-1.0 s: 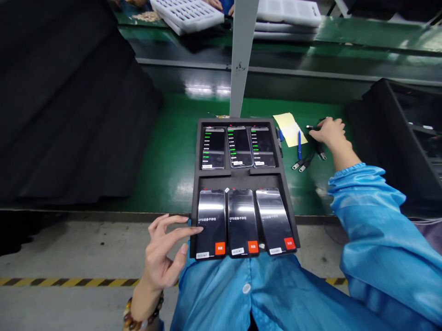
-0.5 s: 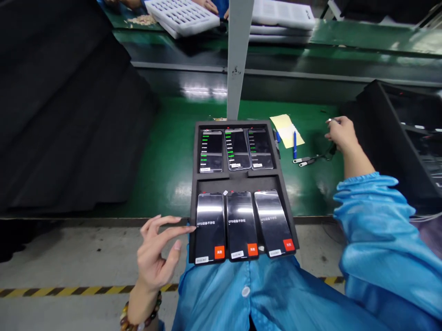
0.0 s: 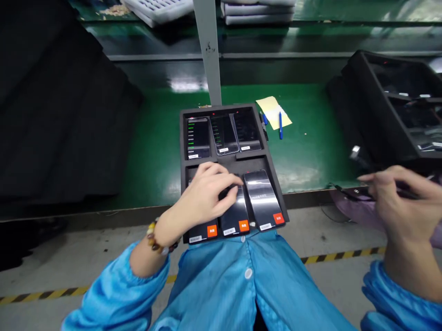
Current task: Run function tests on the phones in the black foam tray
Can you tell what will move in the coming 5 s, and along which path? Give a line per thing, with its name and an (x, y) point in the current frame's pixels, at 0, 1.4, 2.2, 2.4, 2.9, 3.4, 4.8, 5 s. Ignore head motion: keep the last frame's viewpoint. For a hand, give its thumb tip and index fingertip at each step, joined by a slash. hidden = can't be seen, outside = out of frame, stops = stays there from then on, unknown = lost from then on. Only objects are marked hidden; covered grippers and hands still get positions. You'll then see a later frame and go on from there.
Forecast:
short black USB adapter cable: (369, 179) (289, 238) (284, 237) (284, 236) (280, 234) stops
short black USB adapter cable: (366, 188) (306, 244) (297, 246) (304, 248) (279, 251) (251, 255) (243, 240) (242, 241)
left hand: (233, 188)/(240, 186) (273, 171)/(263, 174) (274, 174)/(264, 170) (268, 166)/(262, 165) (250, 167)/(247, 166) (242, 173)/(238, 171) (246, 170)/(239, 172) (245, 174)/(240, 171)
right hand: (366, 183)/(358, 189) (281, 238)/(280, 236) (285, 239)/(280, 228) (299, 244)/(289, 226) (297, 265)/(283, 248) (246, 257)/(247, 263) (239, 246)/(240, 246) (240, 260)/(241, 244)

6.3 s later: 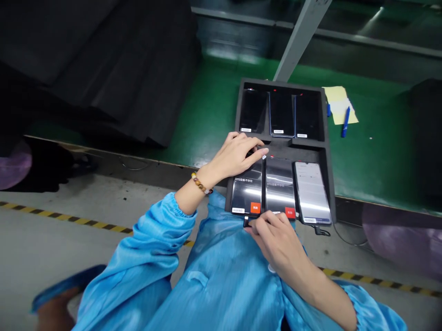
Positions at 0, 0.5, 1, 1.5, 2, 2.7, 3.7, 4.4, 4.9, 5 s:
left hand: (267, 150)/(264, 149) (266, 149)/(264, 148) (265, 147)/(263, 149) (267, 148)/(263, 146) (242, 155)/(248, 148) (241, 182)/(236, 162) (243, 175)/(240, 157) (246, 174)/(242, 155) (251, 192)/(245, 158) (253, 199)/(249, 161)
right hand: (249, 228)/(253, 235) (249, 225)/(253, 233) (250, 230)/(254, 238) (248, 221)/(254, 229) (306, 223)/(318, 208) (293, 239)/(294, 215) (318, 216)/(321, 195) (304, 219)/(295, 204) (331, 208)/(329, 186) (334, 205)/(333, 184)

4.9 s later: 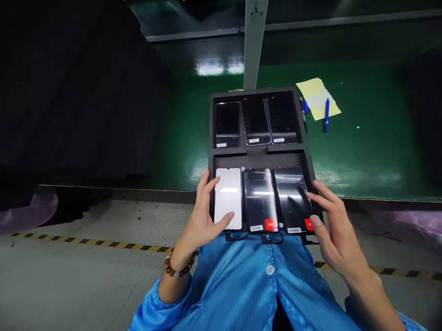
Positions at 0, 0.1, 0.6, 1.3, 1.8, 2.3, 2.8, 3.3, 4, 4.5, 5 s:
short black USB adapter cable: (309, 241) (309, 241) (309, 241) (309, 241) (309, 241) (309, 241) (309, 245) (281, 251) (295, 266) (382, 164) (356, 145)
short black USB adapter cable: (273, 240) (273, 240) (273, 240) (273, 240) (273, 240) (273, 240) (273, 240) (267, 241) (281, 270) (374, 174) (375, 154)
left hand: (231, 210)/(219, 178) (234, 217)/(222, 181) (234, 215)/(223, 181) (230, 206)/(220, 179) (232, 196)/(216, 173) (197, 220)/(202, 234) (220, 240)/(226, 233) (230, 237)/(240, 234) (231, 234)/(240, 234) (232, 235)/(241, 237) (229, 232)/(239, 240)
right hand: (311, 218)/(306, 195) (315, 215)/(312, 192) (313, 219)/(314, 198) (312, 206)/(312, 184) (314, 203)/(313, 182) (311, 246)/(318, 245) (298, 242)/(300, 243) (263, 248)/(273, 240) (291, 280)/(293, 284) (429, 82)/(402, 118) (301, 197)/(311, 172)

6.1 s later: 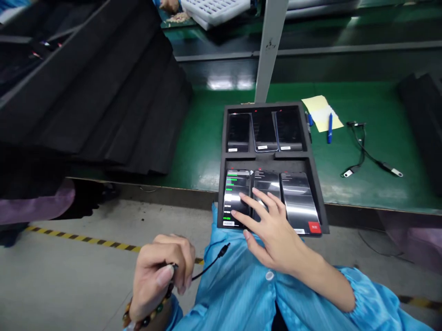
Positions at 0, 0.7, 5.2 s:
short black USB adapter cable: (206, 267) (352, 170) hidden
left hand: (174, 265)/(184, 291) (221, 184)/(217, 172) outside
right hand: (249, 233)/(234, 216) (358, 154)/(351, 155) (204, 155)/(201, 154)

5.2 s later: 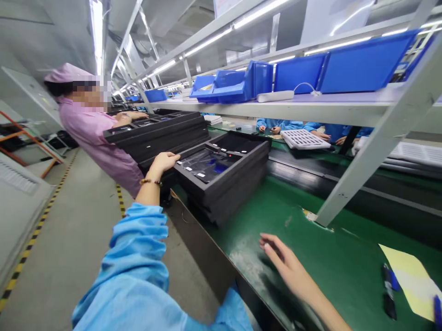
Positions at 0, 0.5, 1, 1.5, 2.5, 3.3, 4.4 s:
black foam tray of phones: (222, 158) (226, 191) (304, 320) (336, 326) stops
smartphone with white label: hidden (207, 158) (207, 158) (207, 158) (320, 249) (313, 242) (314, 240)
smartphone with white label: hidden (224, 157) (224, 157) (224, 157) (346, 261) (344, 260) (361, 282)
left hand: (187, 153)/(183, 154) (167, 212)/(164, 205) (257, 277)/(260, 268) (287, 268)/(289, 255) (323, 246)/(325, 230) (324, 246)/(319, 227) (329, 217)/(317, 221)
right hand: (267, 246)/(261, 238) (277, 204)/(273, 192) outside outside (342, 267)/(357, 259) (327, 256)/(363, 256) (355, 269)/(356, 266)

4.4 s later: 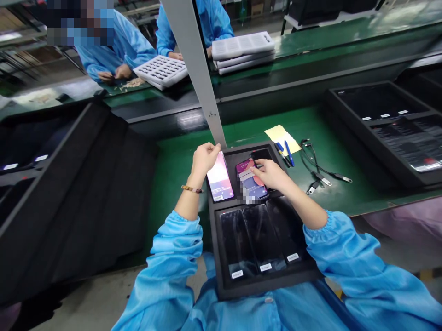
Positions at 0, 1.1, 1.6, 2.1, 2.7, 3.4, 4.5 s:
smartphone with white label: (219, 177) (226, 189) stops
left hand: (220, 146)/(216, 157) (213, 184)/(216, 177) (218, 199)/(222, 191) (209, 185)/(212, 180) (209, 187)/(213, 183) (210, 187)/(212, 183) (214, 187)/(216, 179)
right hand: (250, 169)/(251, 165) (262, 181)/(259, 171) (260, 190)/(249, 182) (259, 195)/(252, 177) (259, 201)/(247, 203) (263, 211)/(251, 212) (263, 174)/(255, 164)

